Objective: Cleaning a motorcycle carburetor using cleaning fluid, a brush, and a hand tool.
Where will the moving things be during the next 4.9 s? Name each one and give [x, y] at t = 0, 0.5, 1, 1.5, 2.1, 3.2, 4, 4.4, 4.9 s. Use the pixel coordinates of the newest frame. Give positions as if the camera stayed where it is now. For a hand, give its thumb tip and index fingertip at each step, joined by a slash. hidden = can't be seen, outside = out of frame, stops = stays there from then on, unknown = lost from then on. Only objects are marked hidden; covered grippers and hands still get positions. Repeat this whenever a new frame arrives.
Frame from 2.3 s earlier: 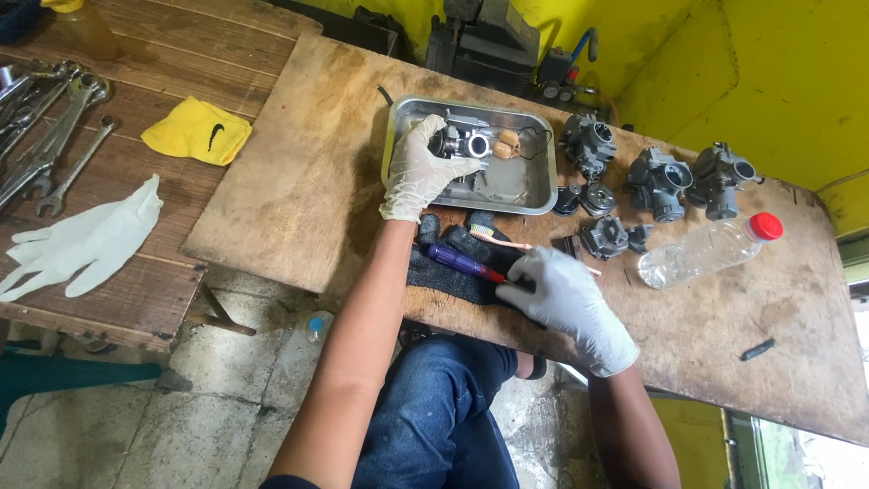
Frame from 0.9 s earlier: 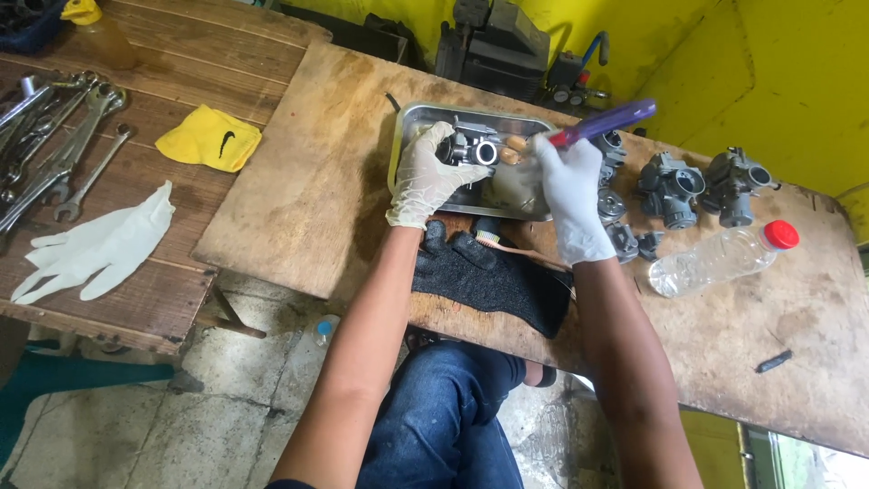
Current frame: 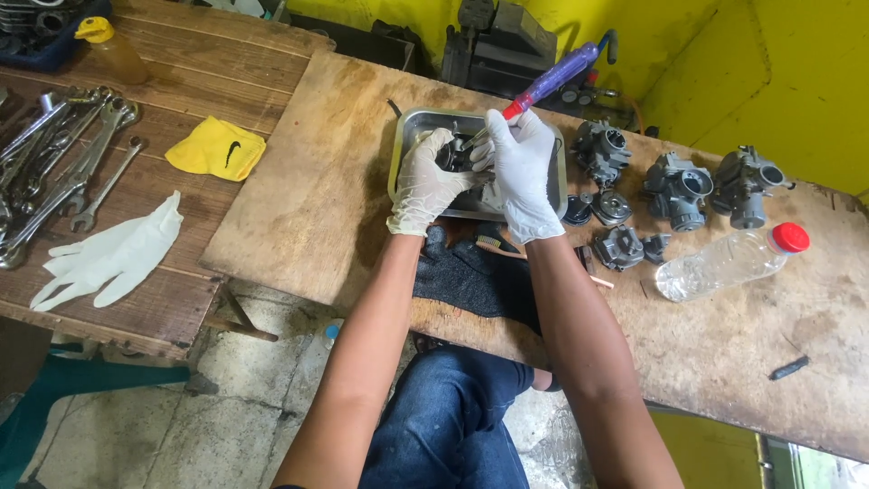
right hand: [478, 109]/[482, 122] [486, 115]/[488, 130] [487, 117]/[489, 132] [487, 118]/[492, 134] [495, 116]/[499, 130] [490, 116]/[494, 129] [486, 117]/[489, 131] [496, 118]/[496, 131] [495, 119]/[497, 134]

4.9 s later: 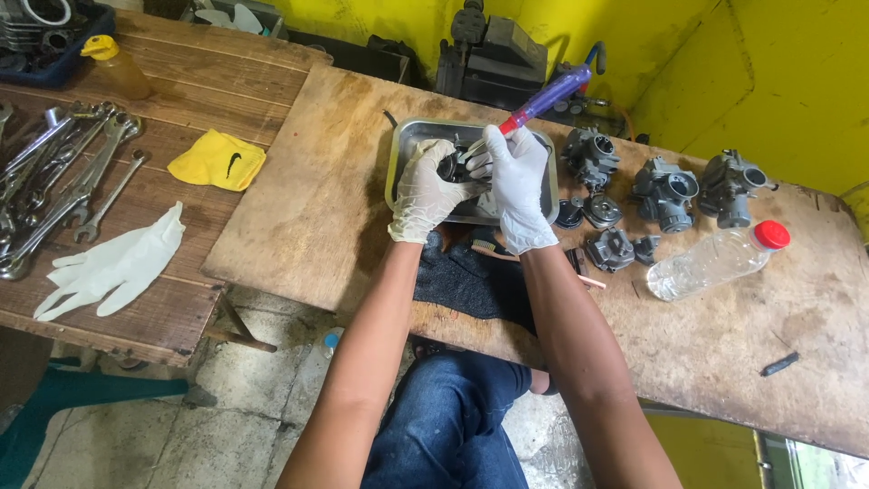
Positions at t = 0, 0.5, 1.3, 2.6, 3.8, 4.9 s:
purple and red handled screwdriver: [520, 118] [533, 120] [541, 126] [506, 135] [513, 137] [515, 139]
left hand: [480, 185]/[459, 154] [486, 187]/[464, 153] [479, 177]/[449, 152] [471, 179]/[451, 137] [463, 172]/[435, 145] [465, 172]/[443, 138]
right hand: [485, 126]/[488, 140] [491, 121]/[495, 132] [505, 123]/[504, 129] [466, 138]/[469, 138] [473, 139]/[480, 142] [476, 135]/[482, 137]

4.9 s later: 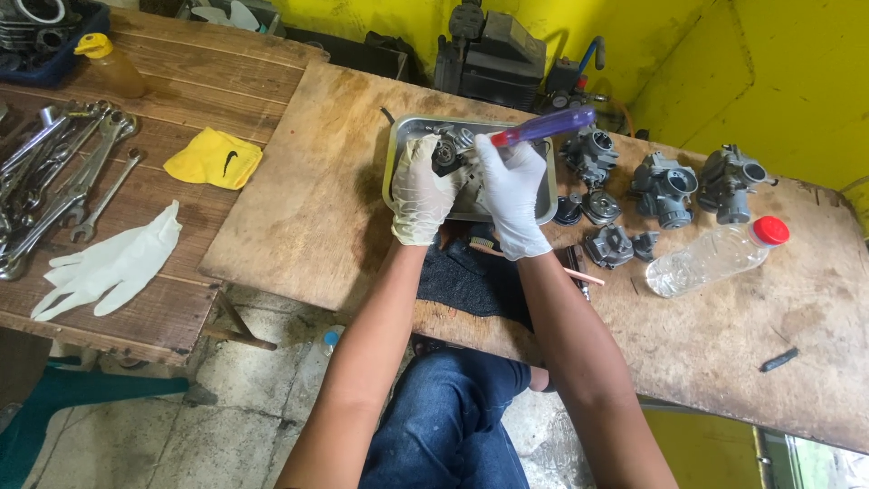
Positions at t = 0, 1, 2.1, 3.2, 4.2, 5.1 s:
grey metal carburetor body: [451, 151] [449, 152] [461, 153] [457, 152] [464, 160] [466, 165]
purple and red handled screwdriver: [512, 136] [488, 148] [513, 136] [529, 132] [536, 130] [547, 133]
left hand: [463, 170]/[440, 135] [460, 171]/[441, 135] [478, 177]/[454, 144] [437, 145]/[434, 149] [484, 171]/[446, 128] [479, 198]/[459, 133]
right hand: [474, 132]/[479, 134] [462, 150]/[464, 157] [474, 138]/[478, 146] [492, 129]/[495, 134] [495, 138]/[499, 146] [515, 147]/[518, 160]

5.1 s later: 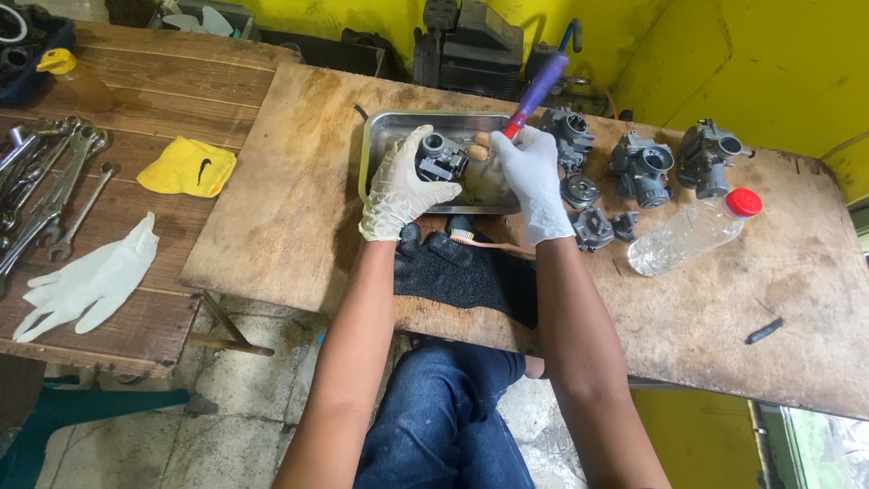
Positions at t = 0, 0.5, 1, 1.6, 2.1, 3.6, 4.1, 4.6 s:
purple and red handled screwdriver: [519, 120] [479, 154] [471, 175] stops
clear plastic bottle with red cap: [691, 234] [691, 234] [691, 234] [685, 242] [548, 174] [526, 174] [529, 169] [536, 160]
right hand: [488, 136]/[492, 149] [476, 177]/[493, 172] [584, 202]/[573, 203] [644, 244]/[673, 235] [557, 207]/[590, 183] [561, 183]/[591, 188] [564, 182]/[591, 182] [568, 175]/[597, 177]

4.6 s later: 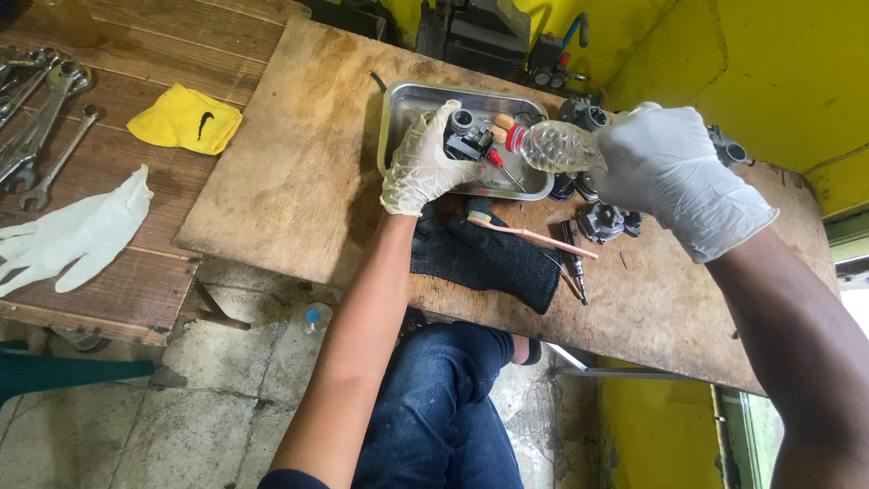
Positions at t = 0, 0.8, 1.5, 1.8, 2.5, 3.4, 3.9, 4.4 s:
clear plastic bottle with red cap: [568, 147] [554, 155] [555, 128] [560, 123] [538, 131] [534, 148] [530, 151] [559, 145]
left hand: [493, 169]/[456, 101] [491, 168]/[457, 102] [491, 171]/[454, 99] [493, 171]/[453, 99] [483, 167]/[456, 100] [475, 171]/[455, 98] stops
right hand: [603, 164]/[629, 168] [592, 174]/[619, 171] [623, 165]/[627, 172] [619, 152]/[628, 158] [580, 154]/[608, 167] [592, 159]/[603, 161] [570, 175]/[585, 169] [595, 181]/[612, 163]

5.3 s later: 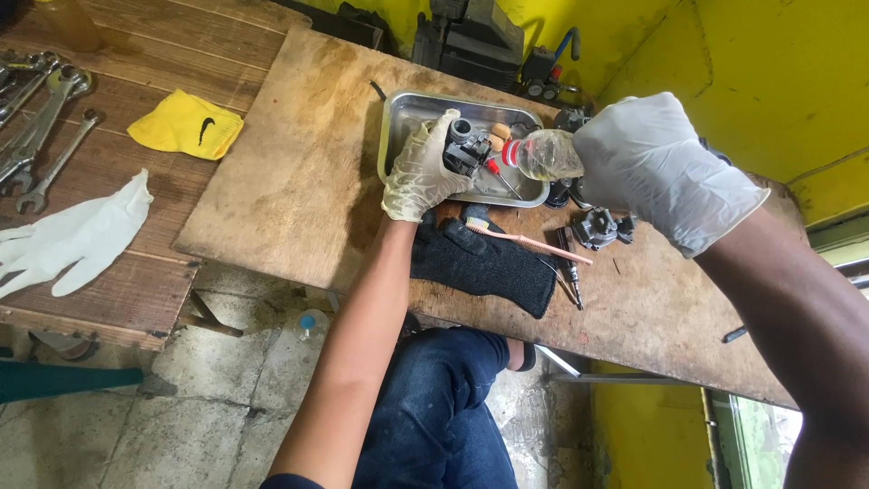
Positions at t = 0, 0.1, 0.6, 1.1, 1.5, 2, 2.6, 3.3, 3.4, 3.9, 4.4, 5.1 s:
clear plastic bottle with red cap: [557, 155] [556, 156] [547, 134] [539, 124] [542, 122] [531, 134] [532, 144] [555, 141] [565, 141] [677, 256] [677, 265] [677, 265]
left hand: [486, 178]/[454, 110] [483, 176]/[457, 110] [472, 177]/[455, 110] [468, 180]/[453, 108] [467, 184]/[454, 111] [464, 183]/[455, 111] [466, 181]/[454, 111] [474, 181]/[457, 109] [476, 179]/[457, 109] [472, 184]/[457, 112] stops
right hand: [610, 167]/[619, 173] [607, 169]/[617, 174] [616, 176]/[617, 173] [619, 171]/[616, 165] [604, 152]/[612, 153] [571, 163]/[601, 159] [573, 163]/[601, 164] [597, 177]/[614, 183] [596, 192]/[611, 181] [625, 262]/[653, 257] [634, 291]/[668, 279] [500, 243]/[507, 236]

